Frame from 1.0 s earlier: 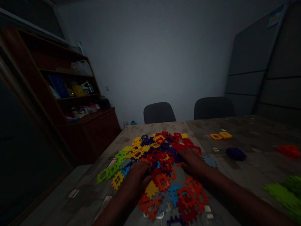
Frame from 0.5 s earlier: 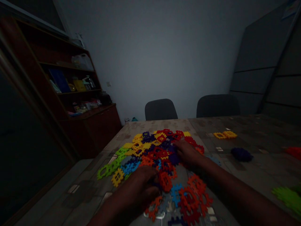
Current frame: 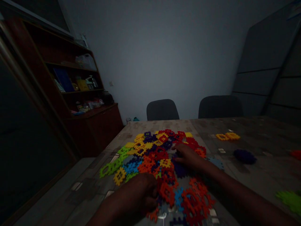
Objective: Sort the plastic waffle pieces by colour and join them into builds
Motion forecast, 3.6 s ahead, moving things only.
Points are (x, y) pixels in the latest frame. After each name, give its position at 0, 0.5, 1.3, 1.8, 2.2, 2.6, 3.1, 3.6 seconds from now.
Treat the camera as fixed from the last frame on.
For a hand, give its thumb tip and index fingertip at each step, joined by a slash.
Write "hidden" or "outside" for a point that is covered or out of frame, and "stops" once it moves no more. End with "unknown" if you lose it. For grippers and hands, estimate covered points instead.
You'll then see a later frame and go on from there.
solid purple waffle square: (179, 154) (199, 159) (202, 185) (212, 207) (220, 221) outside outside outside
solid purple waffle piece: (181, 170) (184, 178) (187, 179) (204, 205) outside outside outside outside
left hand: (148, 206)/(149, 198) (149, 189)/(147, 193) (183, 190)/(186, 185) (180, 174)/(187, 167) outside (171, 207)/(181, 208) (157, 189)/(164, 189) (150, 181)/(154, 183)
right hand: (172, 158)/(171, 151) (200, 155)/(196, 153) (202, 177)/(197, 175) (206, 192)/(204, 197) unknown

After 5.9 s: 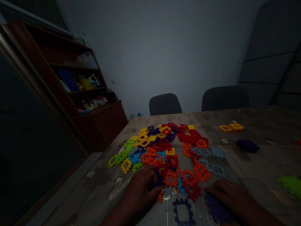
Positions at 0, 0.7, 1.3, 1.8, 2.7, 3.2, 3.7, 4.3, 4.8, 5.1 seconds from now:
purple triangular waffle piece: (159, 178) (153, 177) (156, 182) (151, 181) (167, 220) (165, 216) (162, 225) outside (165, 224) (163, 224)
left hand: (156, 188)/(156, 186) (152, 177)/(157, 174) (153, 182)/(150, 184) (154, 186)/(152, 187) outside/(165, 216) (161, 223)/(175, 214) outside/(167, 222) outside/(162, 217) outside/(159, 218) (160, 215)/(155, 212)

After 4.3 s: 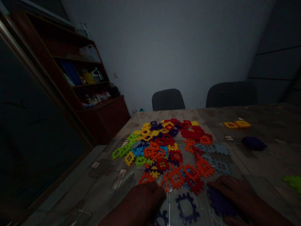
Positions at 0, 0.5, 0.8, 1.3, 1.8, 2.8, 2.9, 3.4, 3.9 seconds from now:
purple square frame piece: (187, 208) (187, 208) (187, 208) (187, 208) (187, 208) (187, 208) (186, 209) (166, 212) (186, 209)
purple triangular waffle piece: (161, 218) (167, 214) (165, 214) (164, 214) (164, 214) (164, 214) (164, 214) (157, 220) (165, 212)
small purple waffle piece: (151, 169) (151, 169) (151, 169) (150, 170) (156, 170) (159, 215) (158, 212) (156, 220) (162, 210)
solid yellow waffle piece: hidden hidden hidden hidden (155, 178) (153, 171) stops
left hand: outside/(164, 207) outside/(161, 208) (162, 206)/(157, 203) (159, 174)/(158, 166) (151, 170)/(155, 171) (160, 212)/(172, 215) (154, 204)/(165, 207) outside/(161, 199) outside/(168, 197)
right hand: (225, 215)/(209, 186) (225, 216)/(209, 186) (225, 216)/(209, 187) (224, 213)/(209, 185) (225, 214)/(210, 185) (210, 209)/(198, 209) (197, 205)/(192, 209) (173, 218)/(171, 204) (179, 193)/(179, 193)

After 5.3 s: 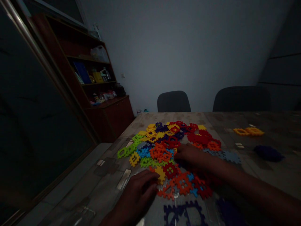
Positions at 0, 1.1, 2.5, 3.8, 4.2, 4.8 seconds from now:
solid purple waffle square: (230, 212) (230, 212) (228, 213) (234, 222) (243, 224) (281, 155)
solid purple waffle piece: hidden hidden (229, 216) (235, 225) outside (282, 158)
purple square frame piece: (193, 215) (193, 215) (193, 215) hidden hidden (208, 206)
purple triangular waffle piece: (173, 215) (173, 215) hidden hidden hidden (203, 206)
small purple waffle piece: (171, 213) (171, 213) hidden hidden hidden (201, 205)
right hand: (179, 163)/(179, 161) (180, 209)/(179, 209) outside/(214, 192) outside/(217, 191) outside/(223, 190) (288, 166)/(263, 138)

